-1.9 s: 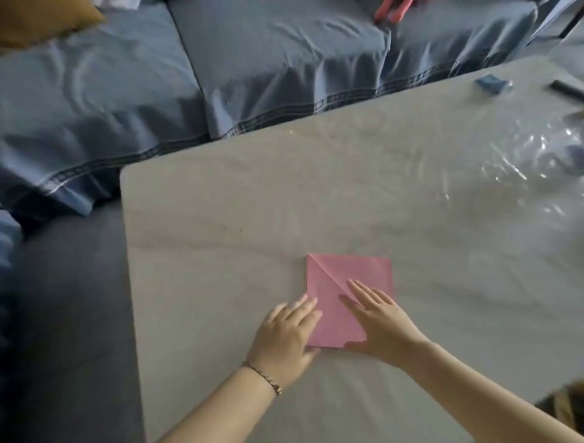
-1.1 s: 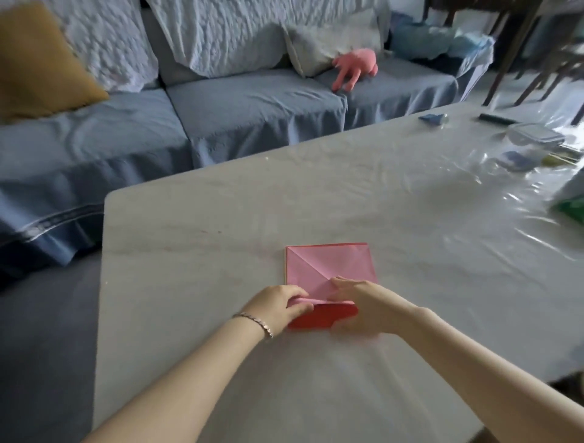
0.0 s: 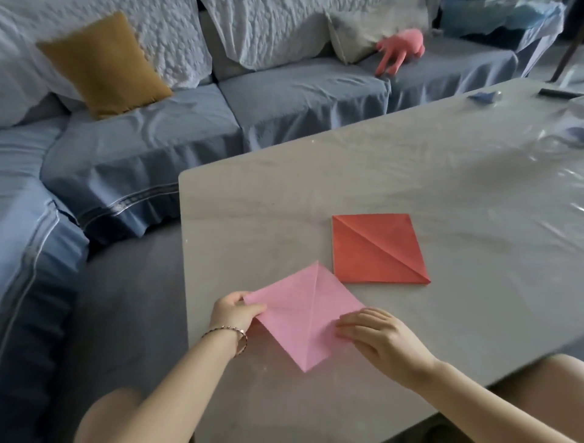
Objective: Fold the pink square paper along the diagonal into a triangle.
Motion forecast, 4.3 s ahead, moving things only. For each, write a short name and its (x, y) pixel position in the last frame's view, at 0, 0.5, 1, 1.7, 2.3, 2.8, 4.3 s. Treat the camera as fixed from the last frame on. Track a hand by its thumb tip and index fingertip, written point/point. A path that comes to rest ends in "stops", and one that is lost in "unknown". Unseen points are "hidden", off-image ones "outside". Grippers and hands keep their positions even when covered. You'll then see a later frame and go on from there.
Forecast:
pink square paper: (311, 312) (316, 340) (317, 324) (326, 328) (336, 335) (340, 340) (302, 337)
left hand: (266, 309)/(263, 300) (275, 332)/(269, 316) (285, 315)/(287, 314) (310, 311)/(303, 290) (319, 313)/(316, 285) (324, 320)/(332, 303) (276, 332)/(278, 335)
right hand: (345, 327)/(334, 327) (343, 390)/(325, 372) (341, 336)/(336, 333) (345, 318)/(348, 319) (349, 310)/(344, 298) (353, 315)/(350, 302) (314, 352)/(313, 357)

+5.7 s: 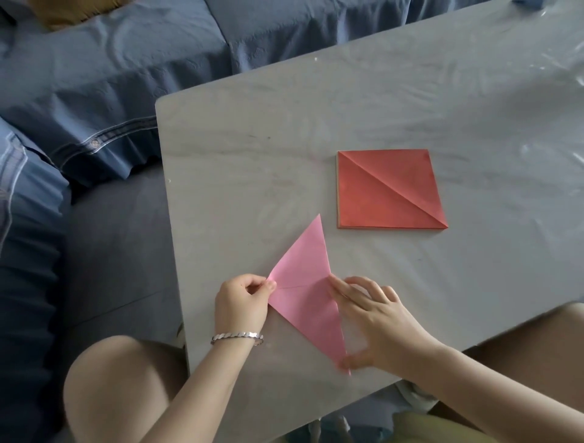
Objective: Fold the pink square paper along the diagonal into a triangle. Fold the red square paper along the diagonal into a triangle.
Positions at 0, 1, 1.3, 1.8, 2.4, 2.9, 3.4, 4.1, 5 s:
pink square paper: (307, 288) (248, 196) stops
red square paper: (389, 189) (389, 189) (389, 183) (324, 267) (335, 271) (345, 282) (343, 285) (343, 292) (319, 290)
left hand: (271, 279)/(274, 284) (275, 243)/(281, 236) (284, 249)/(290, 246) (292, 249)/(286, 232) (307, 246)/(322, 247) (337, 249)/(336, 232) (331, 253)/(339, 237) (331, 254)/(337, 243) (286, 265)/(288, 267)
right hand: (335, 373)/(330, 298) (379, 225)/(377, 201) (389, 213)/(386, 212) (362, 306)/(342, 288) (360, 261)/(349, 262) (340, 256)/(348, 258) (353, 253)/(348, 236) (351, 256)/(349, 245) (315, 285)/(304, 268)

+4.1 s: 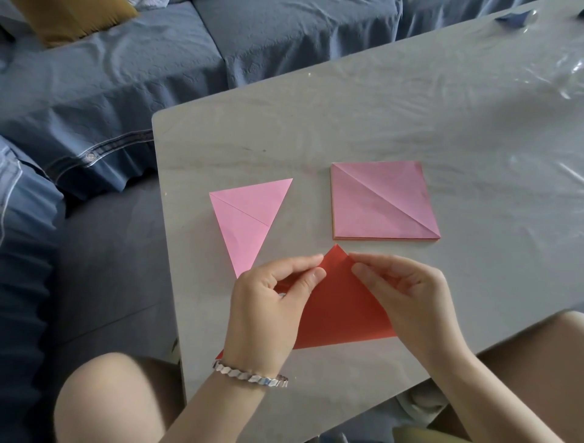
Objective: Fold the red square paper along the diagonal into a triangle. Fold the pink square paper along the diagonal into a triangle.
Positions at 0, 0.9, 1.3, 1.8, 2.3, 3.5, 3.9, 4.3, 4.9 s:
red square paper: (338, 308) (314, 304) (307, 292) (293, 296) (289, 296) (236, 237) (251, 228) (239, 232) (239, 232)
pink square paper: (381, 200) (381, 200) (381, 200) (381, 200) (381, 200) (381, 200) (381, 200) (379, 194) (351, 231)
red square paper: hidden hidden hidden hidden hidden hidden hidden (358, 228) (383, 208)
left hand: (326, 268)/(332, 257) (281, 278)/(284, 280) (272, 285)/(274, 289) (258, 287)/(259, 291) (254, 291)/(256, 295) (207, 215)/(205, 210) (259, 246)/(256, 230) (269, 257)/(274, 249) (292, 241)/(290, 259)
right hand: (346, 269)/(343, 259) (311, 298)/(300, 280) (335, 289)/(331, 285) (317, 277)/(325, 269) (306, 256)/(313, 227) (360, 234)/(362, 202) (369, 235)/(364, 214) (375, 223)/(373, 225) (350, 266)/(353, 263)

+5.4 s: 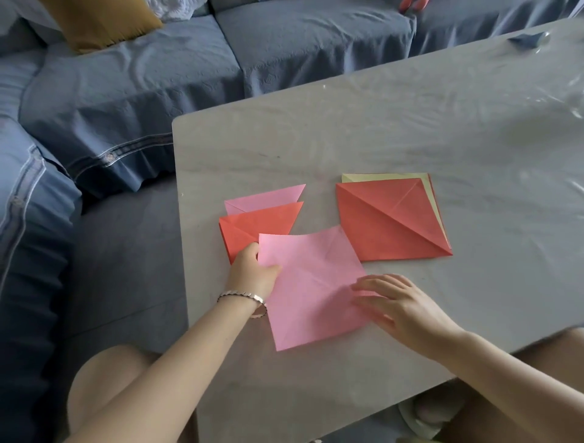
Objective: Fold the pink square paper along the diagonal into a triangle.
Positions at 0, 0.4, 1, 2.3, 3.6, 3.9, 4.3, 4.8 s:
pink square paper: (315, 286) (320, 277) (338, 289) (340, 301) (306, 293) stops
left hand: (276, 264)/(272, 261) (296, 248)/(305, 242) (326, 249)/(335, 249) (336, 264)/(342, 247) (264, 285)/(271, 287) stops
right hand: (364, 310)/(350, 300) (355, 283)/(342, 279) (342, 262)/(346, 263) (348, 270)/(346, 255) (326, 314)/(324, 316) (322, 260)/(329, 252) (316, 274)/(323, 236) (321, 390)/(316, 290)

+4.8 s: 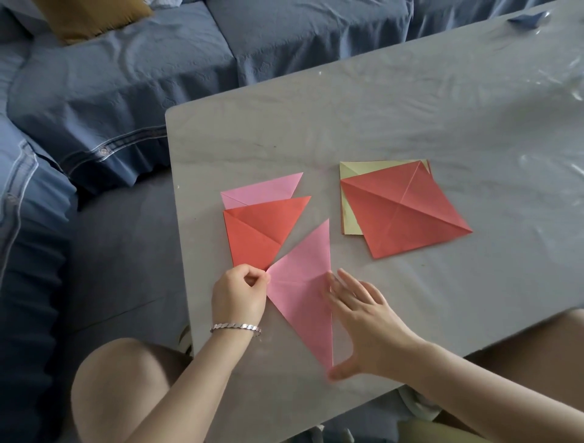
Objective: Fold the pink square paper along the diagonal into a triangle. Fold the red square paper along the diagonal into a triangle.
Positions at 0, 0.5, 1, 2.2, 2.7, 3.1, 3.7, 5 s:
pink square paper: (305, 283) (284, 261) (258, 216) (245, 225) stops
red square paper: (401, 204) (403, 204) (387, 219) (344, 268) (343, 278) (342, 279) (346, 278) (345, 296)
left hand: (261, 276)/(268, 279) (242, 242)/(247, 244) (282, 203)/(263, 192) (312, 249)/(307, 240) (328, 256)/(326, 243) (330, 256)/(327, 235) (331, 256)/(336, 237) (333, 263)/(343, 250)
right hand: (323, 376)/(316, 279) (364, 250)/(392, 217) (381, 253)/(374, 249) (352, 248)/(359, 246) (345, 243)/(346, 255) (347, 245)/(355, 233) (352, 244)/(354, 238) (349, 255)/(347, 250)

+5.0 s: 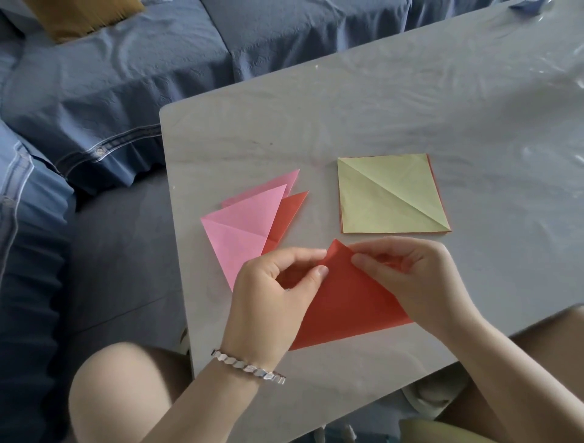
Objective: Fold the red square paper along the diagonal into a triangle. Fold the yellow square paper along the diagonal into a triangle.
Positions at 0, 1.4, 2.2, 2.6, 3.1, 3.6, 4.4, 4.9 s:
red square paper: (341, 301) (304, 280) (304, 285) (304, 285) (250, 228) (250, 222) stops
yellow square paper: (390, 194) (390, 194) (390, 194) (390, 194) (390, 194) (387, 186) (320, 263) (351, 270)
left hand: (330, 266)/(340, 252) (270, 274)/(270, 273) (268, 275)/(268, 275) (268, 271)/(268, 274) (221, 209)/(211, 193) (283, 234)/(284, 222) (283, 280)/(289, 271) (297, 280)/(307, 281)
right hand: (346, 256)/(344, 253) (312, 235)/(313, 215) (319, 338)/(320, 259) (323, 374)/(316, 276) (364, 236)/(370, 208) (378, 213)/(376, 215) (365, 281)/(363, 285) (367, 241)/(363, 244)

